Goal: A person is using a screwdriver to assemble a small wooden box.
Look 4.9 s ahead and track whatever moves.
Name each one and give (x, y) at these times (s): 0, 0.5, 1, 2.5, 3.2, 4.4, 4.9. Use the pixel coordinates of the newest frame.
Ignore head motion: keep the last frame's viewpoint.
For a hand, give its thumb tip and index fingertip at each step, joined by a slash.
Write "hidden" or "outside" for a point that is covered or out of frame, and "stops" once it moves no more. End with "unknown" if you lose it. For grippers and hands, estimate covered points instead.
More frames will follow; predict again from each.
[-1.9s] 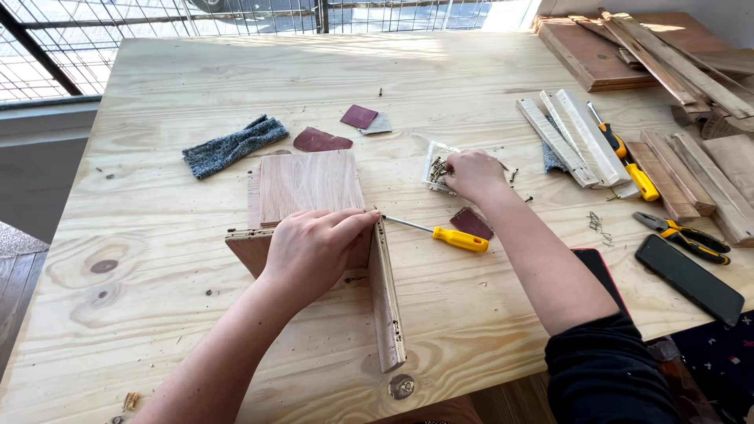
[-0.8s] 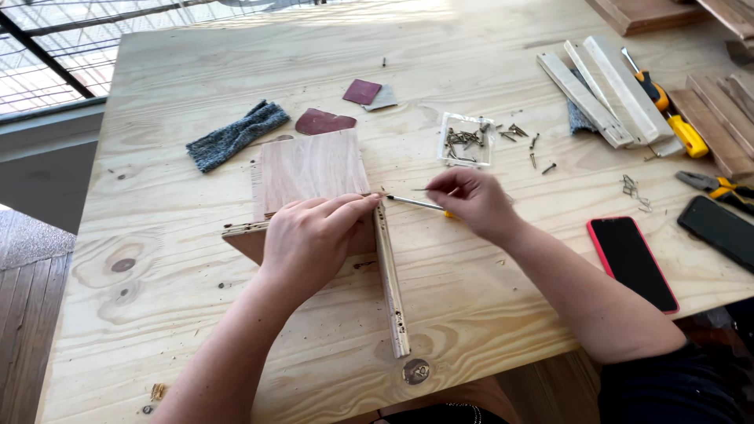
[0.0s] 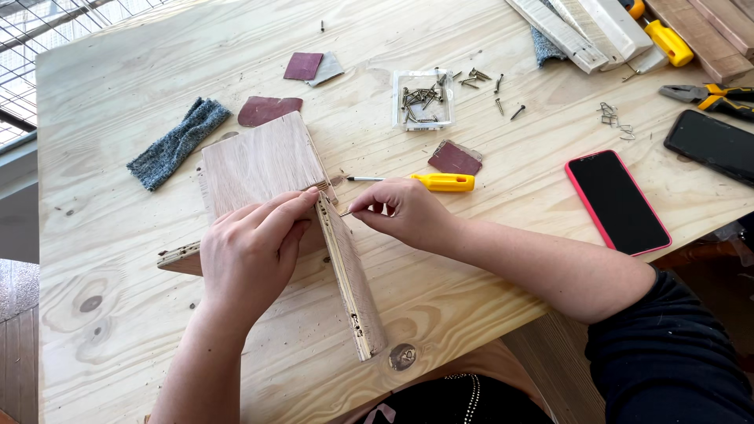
right hand: (359, 215)/(352, 211) (356, 212)/(347, 209) (352, 215)/(343, 211) (443, 172)/(431, 153) (445, 171)/(434, 150) (449, 181)/(439, 160) (468, 143)/(456, 138)

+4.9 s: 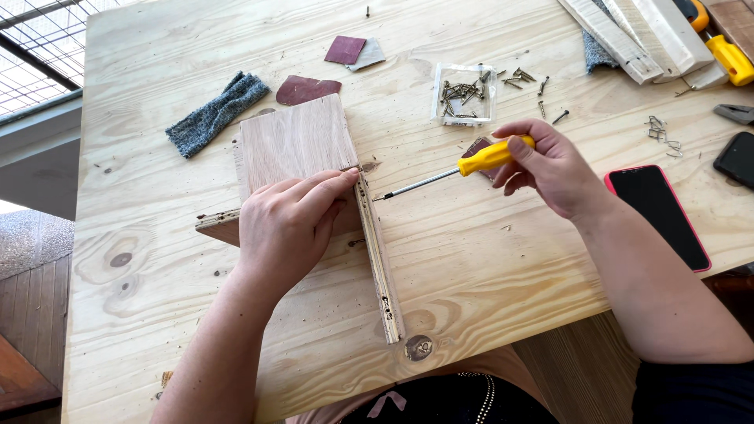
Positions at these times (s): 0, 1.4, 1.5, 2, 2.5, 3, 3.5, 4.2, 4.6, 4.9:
yellow-handled screwdriver: (468, 166) (466, 164) (466, 164) (452, 227) (470, 172) (464, 171) (467, 169) (465, 168) (465, 166) (468, 177)
right hand: (511, 139)/(499, 134) (514, 143)/(503, 132) (512, 143)/(505, 133) (474, 172)/(463, 182) (514, 134)/(501, 140) (510, 133)/(499, 144) (518, 130)/(503, 141) (512, 139)/(497, 139) (512, 147)/(502, 138) (511, 138)/(505, 154)

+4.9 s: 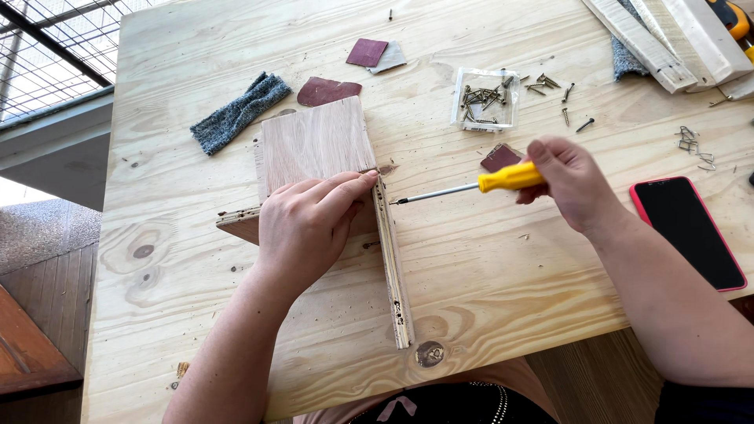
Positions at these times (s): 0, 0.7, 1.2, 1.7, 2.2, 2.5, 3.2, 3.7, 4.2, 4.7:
right hand: (532, 145)/(526, 161) (526, 148)/(519, 150) (530, 155)/(525, 146) (537, 153)/(527, 143) (525, 150)/(531, 160) (532, 149)/(529, 154) (527, 154)/(517, 151) (529, 145)/(530, 162) (526, 153)/(518, 155) (497, 202)/(512, 197)

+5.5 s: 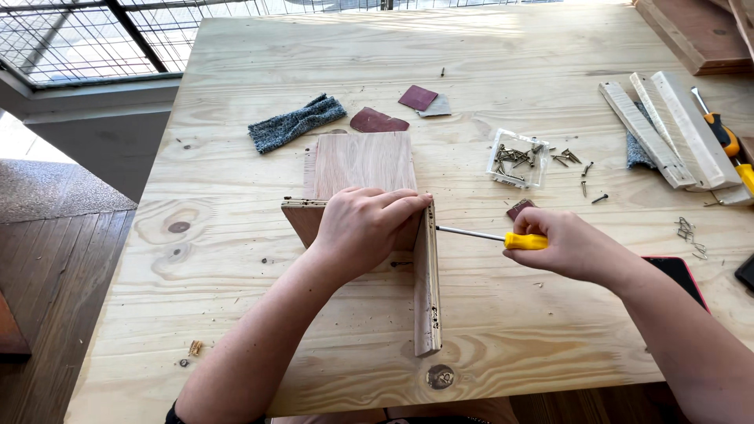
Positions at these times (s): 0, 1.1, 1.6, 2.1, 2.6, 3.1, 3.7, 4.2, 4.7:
yellow-handled screwdriver: (510, 240) (505, 228) (502, 225) (503, 227) (502, 240) (522, 223) (518, 224) (514, 224) (511, 225)
square plywood panel: (365, 167) (365, 167) (365, 167) (365, 167) (365, 167) (365, 167) (368, 170) (335, 137) (167, 180)
left hand: (405, 209)/(427, 202) (409, 212)/(423, 202) (411, 211)/(424, 200) (411, 213)/(424, 204) (405, 209)/(424, 200) (316, 124)/(300, 87) (344, 184)/(331, 122) (309, 125)/(298, 106) (97, 229)/(54, 209)
right hand: (508, 254)/(526, 248) (499, 243)/(510, 226) (504, 235)/(511, 221) (496, 238)/(512, 234) (493, 253)/(512, 254) (516, 235)/(517, 226) (510, 237)/(515, 226) (508, 234)/(512, 222) (503, 237)/(513, 228)

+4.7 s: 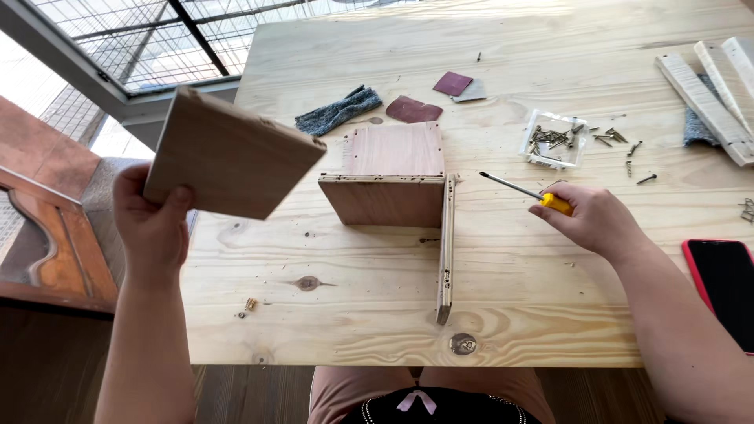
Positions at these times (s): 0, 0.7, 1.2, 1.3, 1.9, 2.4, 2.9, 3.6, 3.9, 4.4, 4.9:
square plywood panel: (233, 154) (367, 298) (377, 298) (378, 298) (374, 296) (369, 297) (376, 297) stops
left hand: (184, 190)/(155, 174) (327, 295)/(325, 276) (338, 297)/(336, 279) (338, 297)/(336, 279) (346, 300)/(323, 244) (346, 303)/(329, 260) (347, 304)/(334, 258) stops
right hand: (535, 210)/(547, 202) (536, 209)/(550, 199) (535, 211)/(546, 200) (533, 213)/(543, 202) (595, 160)/(592, 145) (548, 140)/(563, 136) (569, 135)/(564, 140) (495, 312)/(505, 308) (484, 310)/(489, 304) (479, 310)/(478, 304) (475, 306)/(473, 299)

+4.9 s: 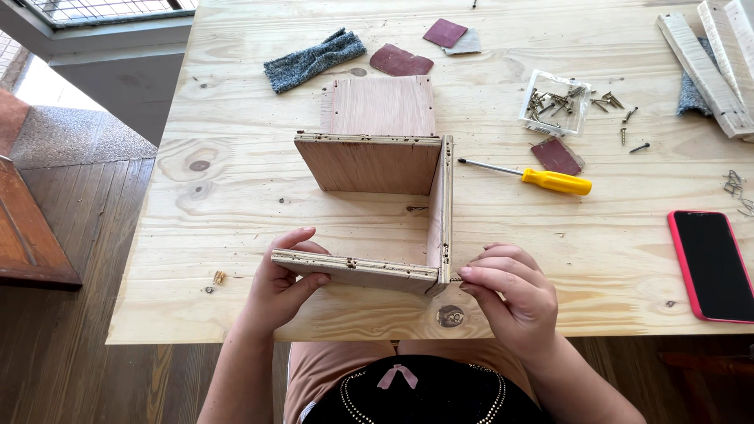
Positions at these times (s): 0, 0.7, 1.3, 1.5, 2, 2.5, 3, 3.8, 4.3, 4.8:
yellow-handled screwdriver: (530, 177) (530, 177) (530, 177) (528, 175) (556, 175) (559, 297) (546, 297) (562, 305) (564, 297) (557, 298)
metal screw: (457, 280) (458, 282) (456, 283) (456, 283) (456, 283) (456, 283) (451, 283) (450, 284) (447, 285) (442, 283)
right hand: (465, 282)/(463, 275) (466, 282)/(455, 281) (540, 205)/(545, 187) (550, 193)/(559, 174) (584, 197)/(589, 176) (592, 316)/(589, 295) (577, 314)/(574, 295) (616, 323)/(600, 294) (650, 313)/(631, 280) (643, 321)/(631, 287)

